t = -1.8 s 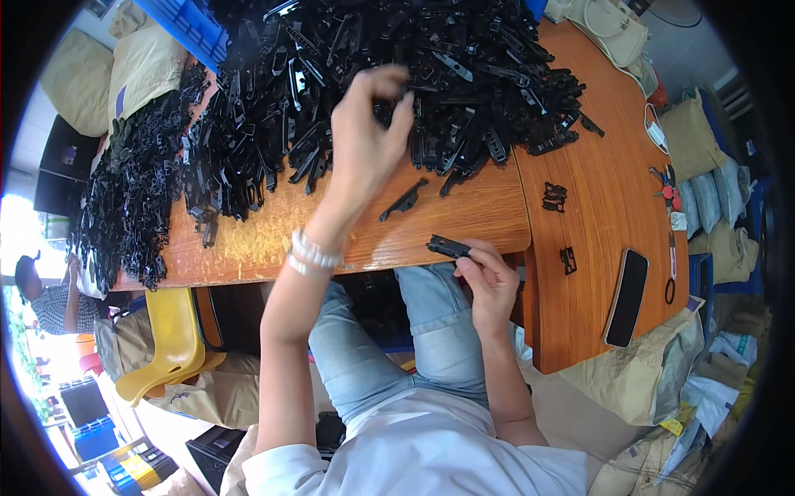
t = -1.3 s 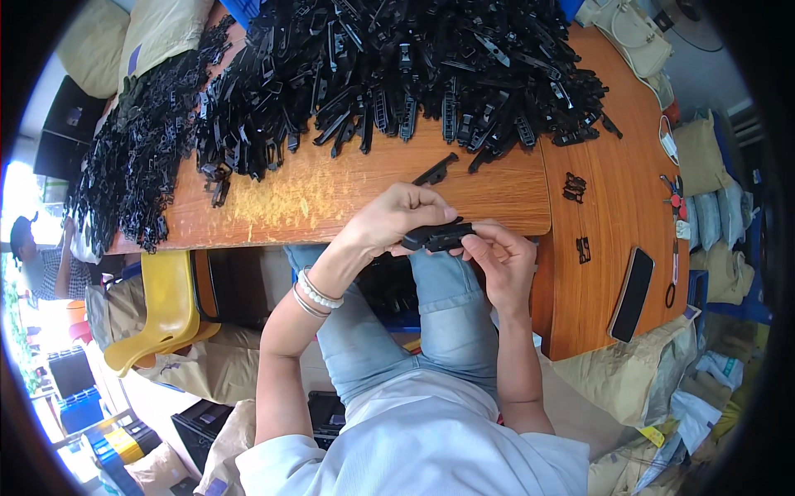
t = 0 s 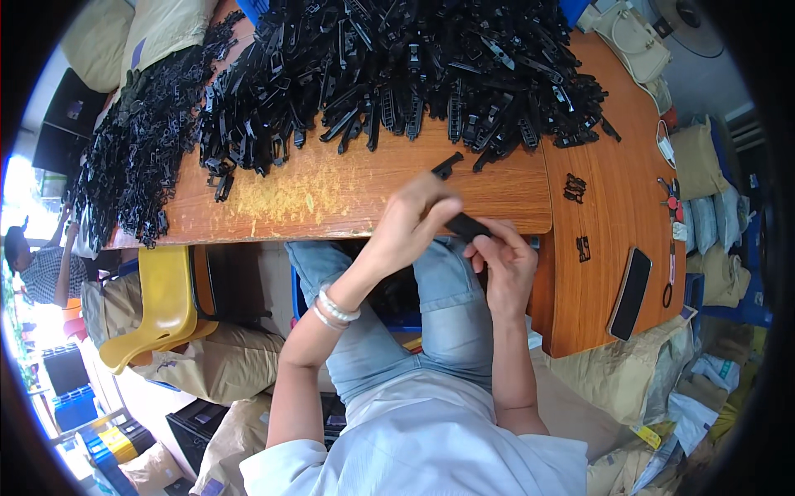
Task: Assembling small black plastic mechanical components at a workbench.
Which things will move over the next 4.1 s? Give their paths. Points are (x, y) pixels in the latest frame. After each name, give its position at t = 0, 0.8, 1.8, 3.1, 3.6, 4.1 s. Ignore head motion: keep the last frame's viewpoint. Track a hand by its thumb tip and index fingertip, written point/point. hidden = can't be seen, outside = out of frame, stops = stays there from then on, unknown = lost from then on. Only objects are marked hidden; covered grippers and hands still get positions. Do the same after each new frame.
black plastic latch housing: (467, 227) (467, 243) (420, 276) hidden hidden hidden
black plastic cover: (465, 224) (464, 241) (420, 273) hidden hidden hidden
black plastic lever: (445, 166) (465, 220) hidden hidden hidden hidden
black plastic latch housing: hidden hidden hidden (429, 232) (437, 255) (484, 237)
small black clip: (574, 195) (574, 195) (574, 195) (500, 208) hidden hidden
left hand: (458, 204)/(450, 200) (424, 253)/(455, 212) (396, 262)/(397, 235) (415, 206)/(442, 215) (438, 222)/(448, 251) (457, 50)/(449, 46)
right hand: (474, 241)/(473, 223) (480, 249)/(481, 229) (434, 277)/(425, 258) (522, 209)/(518, 199) (459, 268)/(447, 252) (497, 250)/(492, 238)

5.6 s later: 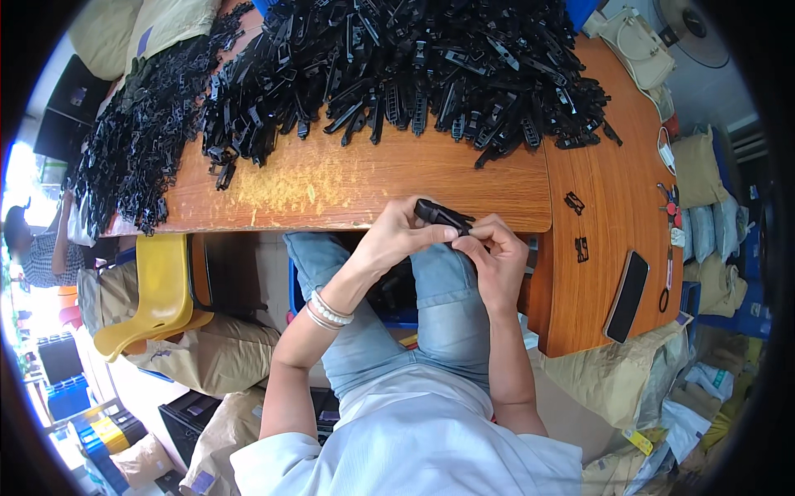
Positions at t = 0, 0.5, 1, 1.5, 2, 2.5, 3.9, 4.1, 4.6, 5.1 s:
black plastic latch housing: (452, 224) (435, 230) (437, 236) (460, 237) (460, 231) (451, 226) hidden hidden hidden hidden
black plastic cover: (437, 213) (429, 224) (432, 231) (457, 234) (459, 229) (450, 224) hidden hidden hidden hidden
black plastic lever: hidden hidden hidden hidden (443, 135) (421, 184) hidden hidden hidden hidden
black plastic latch housing: hidden hidden hidden hidden hidden hidden hidden hidden (395, 194) (431, 238)
left hand: (450, 220)/(446, 223) (439, 239)/(436, 240) (450, 244)/(438, 249) (469, 123)/(458, 122) (433, 154)/(417, 149) (412, 175)/(409, 171) (278, 109)/(278, 102) (276, 103)/(273, 105) (392, 210)/(393, 180) (432, 252)/(432, 218)
right hand: (455, 234)/(467, 235) (444, 246)/(445, 220) (449, 251)/(446, 231) (474, 244)/(470, 231) (473, 240)/(469, 227) (466, 232)/(464, 213) (433, 273)/(420, 253) (487, 259)/(479, 246) (560, 201)/(566, 187) (447, 252)/(448, 238)

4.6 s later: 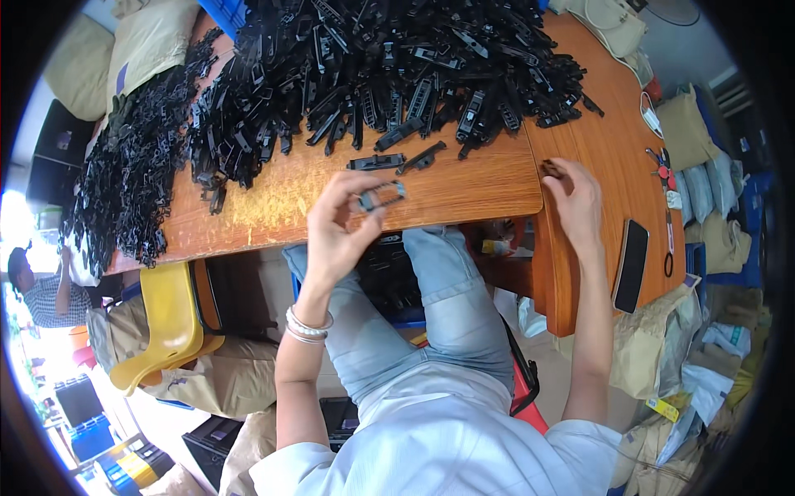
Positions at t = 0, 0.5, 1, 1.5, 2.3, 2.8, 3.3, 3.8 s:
black plastic latch housing: (381, 196) (421, 234) (475, 216) (471, 223) (468, 200) (459, 212) (434, 225) (429, 234)
black plastic cover: hidden hidden hidden hidden (437, 193) (446, 209) (429, 222) (425, 232)
left hand: (380, 212)/(376, 182) (425, 248)/(420, 214) (437, 106)/(436, 99) (439, 62)/(433, 59) (422, 193)/(426, 194) (430, 212)/(429, 208) (449, 231)/(444, 231) (286, 133)/(285, 117)
right hand: (548, 180)/(552, 165) (439, 245)/(438, 232) (486, 225)/(481, 208) (483, 232)/(481, 226) (489, 197)/(481, 195) (483, 204)/(475, 209) (452, 225)/(453, 216) (450, 229)/(442, 219)

